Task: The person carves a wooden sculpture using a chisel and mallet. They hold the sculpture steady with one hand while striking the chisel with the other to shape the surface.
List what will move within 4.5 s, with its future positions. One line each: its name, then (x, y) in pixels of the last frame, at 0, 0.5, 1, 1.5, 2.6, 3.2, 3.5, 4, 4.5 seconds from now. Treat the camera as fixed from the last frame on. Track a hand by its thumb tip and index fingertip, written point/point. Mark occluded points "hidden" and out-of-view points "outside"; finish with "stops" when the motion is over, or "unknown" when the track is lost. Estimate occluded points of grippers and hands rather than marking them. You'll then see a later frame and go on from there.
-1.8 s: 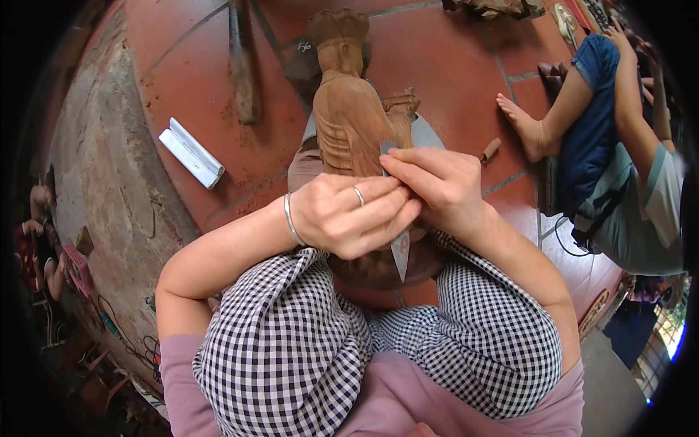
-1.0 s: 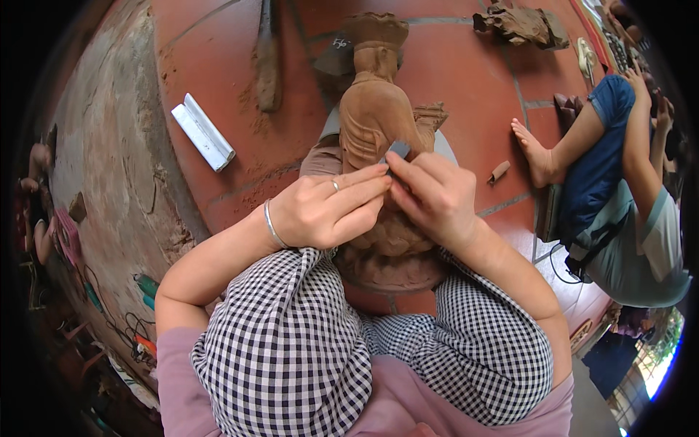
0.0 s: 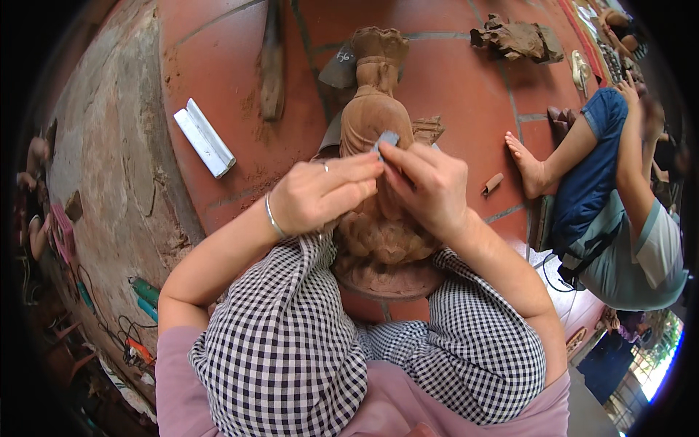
flat steel chisel blade with pointed end: (359, 181) (372, 218) (381, 197) (387, 222) (456, 200) (454, 206) (448, 211) (442, 209) (446, 214)
left hand: (361, 189)/(368, 181) (376, 214)/(371, 214) (390, 192)/(384, 191) (394, 218)/(389, 220) (481, 245)/(495, 238) (474, 248)/(492, 230) (480, 248)/(499, 224) (468, 252)/(489, 242) (471, 244)/(488, 239)
right hand: (385, 168)/(385, 149) (395, 200)/(393, 180) (402, 174)/(400, 150) (406, 203)/(402, 181) (436, 199)/(418, 171) (432, 203)/(417, 168) (428, 204)/(415, 168) (425, 203)/(414, 168) (433, 210)/(422, 177)

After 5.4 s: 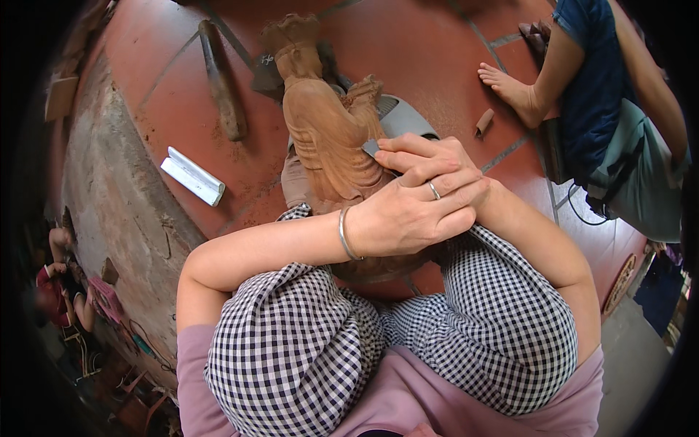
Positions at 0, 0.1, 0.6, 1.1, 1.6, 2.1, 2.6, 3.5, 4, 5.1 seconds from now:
flat steel chisel blade with pointed end: (414, 178) (417, 176) (410, 172) (412, 170) (410, 175) (409, 174) (411, 181) (470, 157) (466, 155) (420, 132)
left hand: (420, 137)/(403, 129) (422, 134)/(402, 128) (443, 133)/(433, 125) (455, 206)/(468, 190) (428, 139)/(421, 126) (431, 139)/(418, 127) (442, 143)/(431, 130) (432, 253)/(427, 244) (429, 254)/(425, 243) (419, 278)/(432, 250)
right hand: (399, 179)/(379, 156) (406, 174)/(384, 154) (398, 176)/(380, 154) (391, 167)/(378, 153) (387, 171)/(373, 156) (392, 173)/(376, 156) (395, 176)/(378, 160) (429, 153)/(430, 147) (425, 155)/(423, 144) (402, 176)/(404, 156)

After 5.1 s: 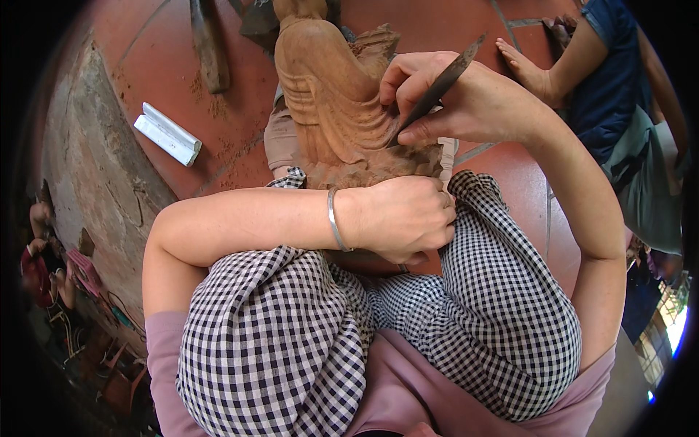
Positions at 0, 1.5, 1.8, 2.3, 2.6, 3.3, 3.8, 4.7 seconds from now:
flat steel chisel blade with pointed end: (435, 93) (423, 90) (402, 83) (409, 92) (395, 95) (402, 105) (393, 89) (408, 88)
left hand: (414, 257)/(430, 227) (423, 241)/(430, 227) (424, 240)/(429, 227) (428, 237)/(431, 226) stops
right hand: (409, 141)/(412, 118) (404, 145)/(399, 123) (389, 140)/(387, 113) (382, 137)/(381, 115) (380, 147)/(379, 122) (382, 158)/(387, 136) (380, 142)/(396, 120) (399, 138)/(394, 119)

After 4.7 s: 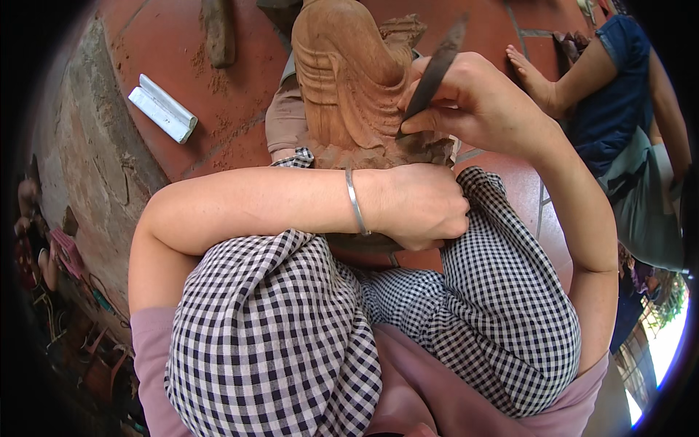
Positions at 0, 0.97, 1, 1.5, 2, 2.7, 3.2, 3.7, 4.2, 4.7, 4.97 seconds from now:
flat steel chisel blade with pointed end: (429, 81) (418, 89) (423, 82) (484, 109) (466, 92) (379, 45) (370, 50) (382, 58) (356, 53) (478, 53) (468, 102)
right hand: (415, 129)/(412, 109) (406, 135)/(405, 116) (407, 132)/(405, 113) (427, 136)/(426, 118) (425, 132)/(425, 116) (404, 114)/(381, 100) (407, 116)/(389, 101) (398, 126)/(372, 97) (374, 111)/(365, 87) (424, 76)/(424, 76) (416, 121)/(417, 94)

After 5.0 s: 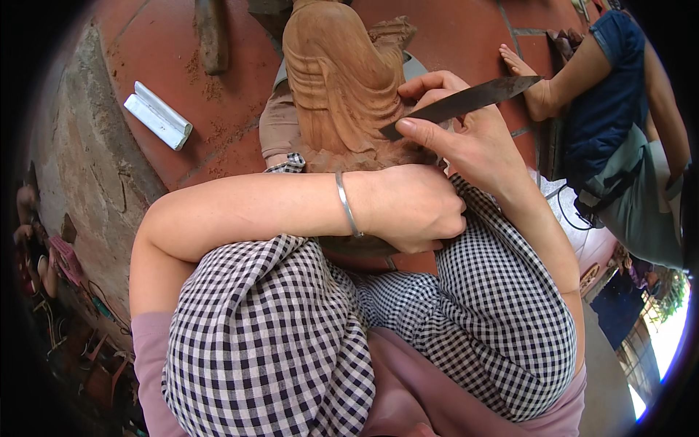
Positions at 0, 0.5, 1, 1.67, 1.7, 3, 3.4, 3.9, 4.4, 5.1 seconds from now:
flat steel chisel blade with pointed end: (459, 104) (466, 78) (467, 90) (466, 78) (463, 81) (453, 63) (465, 67) (455, 70) (459, 63) (451, 59)
right hand: (406, 124)/(408, 97) (415, 109)/(412, 88) (405, 104)/(409, 90) (406, 102)/(409, 90) (406, 104)/(409, 92) (409, 92)/(406, 79) (412, 96)/(408, 81) (413, 93)/(408, 81) (414, 90)/(407, 81) (417, 78)/(412, 76)

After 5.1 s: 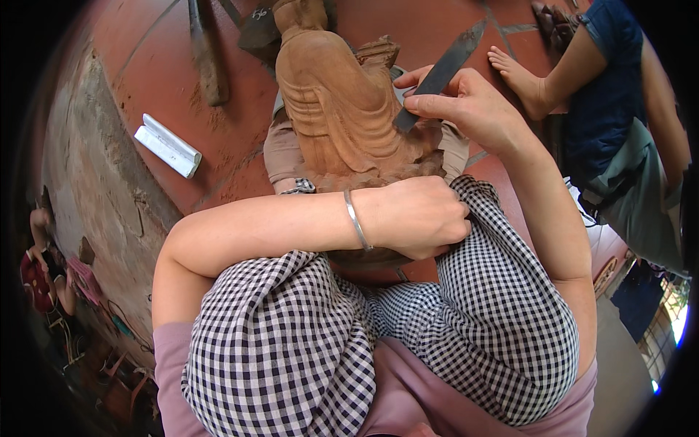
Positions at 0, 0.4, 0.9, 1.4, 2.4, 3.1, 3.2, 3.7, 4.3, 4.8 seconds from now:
flat steel chisel blade with pointed end: (439, 75) (420, 65) (417, 50) (432, 56) (334, 69) (355, 63) (369, 78) (399, 45) (436, 173) (423, 196)
left hand: (432, 238)/(440, 226) (432, 241)/(442, 230) (436, 241)/(446, 230) (438, 242)/(445, 230) (438, 243)/(444, 231) (439, 242)/(444, 230) (440, 242)/(443, 230) (442, 243)/(443, 230) (445, 226)/(441, 216) (453, 218)/(457, 206)
right hand: (406, 100)/(403, 96) (398, 102)/(401, 95) (397, 88)/(398, 89) (406, 92)/(408, 92) (380, 131)/(357, 114) (360, 135)/(357, 112) (363, 141)/(357, 119) (345, 94)/(350, 79) (389, 157)/(393, 141) (386, 174)/(390, 163)

